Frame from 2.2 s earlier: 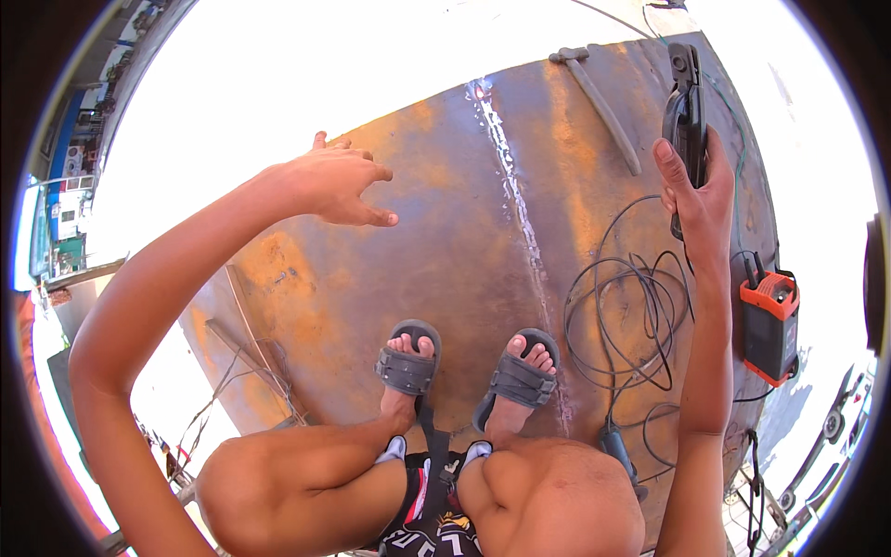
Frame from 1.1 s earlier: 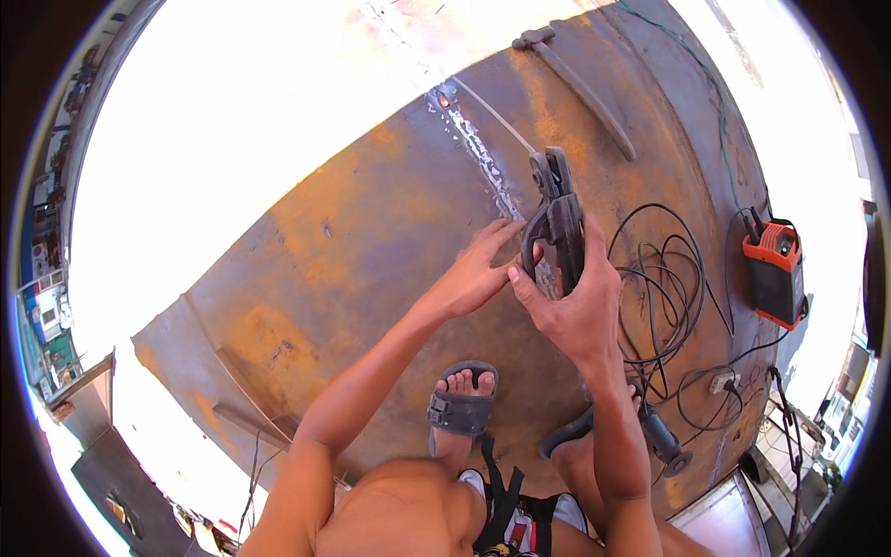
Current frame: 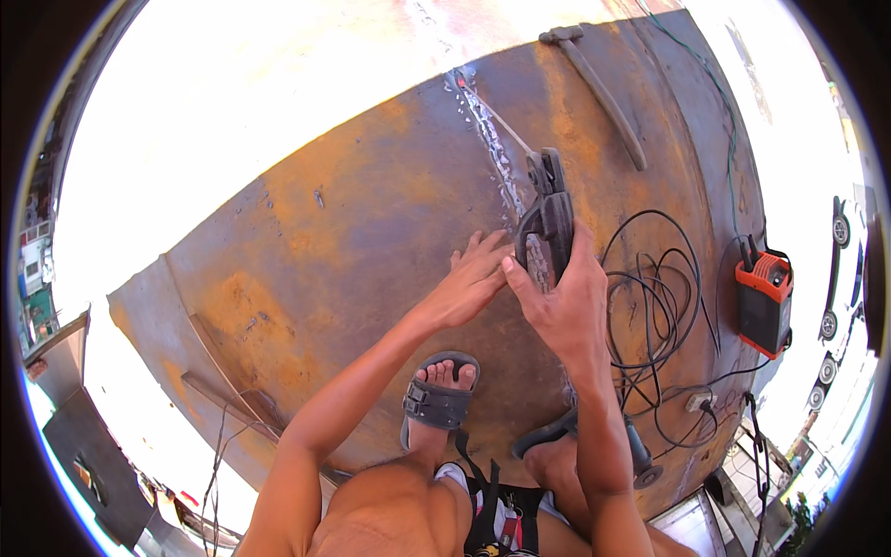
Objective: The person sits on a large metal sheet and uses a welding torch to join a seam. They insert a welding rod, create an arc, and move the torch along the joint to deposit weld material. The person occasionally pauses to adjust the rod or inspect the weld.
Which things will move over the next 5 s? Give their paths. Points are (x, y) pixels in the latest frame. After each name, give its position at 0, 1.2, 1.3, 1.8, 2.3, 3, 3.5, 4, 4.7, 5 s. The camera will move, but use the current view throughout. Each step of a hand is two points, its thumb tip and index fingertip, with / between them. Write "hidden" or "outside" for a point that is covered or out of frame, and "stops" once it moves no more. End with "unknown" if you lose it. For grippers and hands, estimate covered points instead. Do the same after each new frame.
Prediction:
black electrode holder with welding rod: (551, 219) (546, 210) (546, 211) (569, 210) (555, 201) (553, 199) (556, 202) (551, 200) stops
right hand: (509, 262)/(563, 213) (505, 259)/(562, 214) (505, 259)/(562, 214) (519, 260)/(587, 207) (514, 257)/(572, 209) (512, 254)/(572, 205) (515, 255)/(568, 207) (514, 253)/(565, 207) stops

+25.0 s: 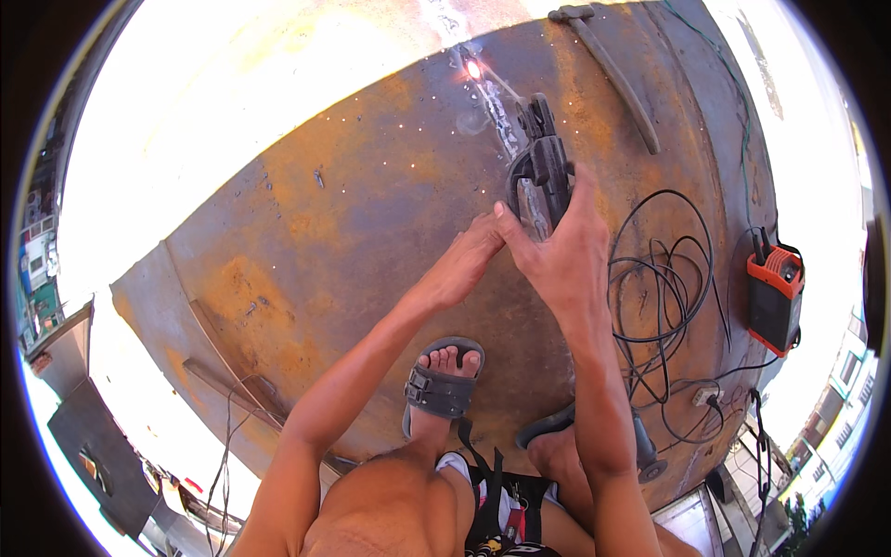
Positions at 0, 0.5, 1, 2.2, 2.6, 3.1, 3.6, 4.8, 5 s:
left hand: (500, 232)/(517, 218) (510, 222)/(528, 220) (516, 217)/(517, 206) unknown
right hand: (501, 207)/(564, 167) (507, 198)/(563, 161) (543, 189)/(558, 171) (541, 180)/(554, 165) stops

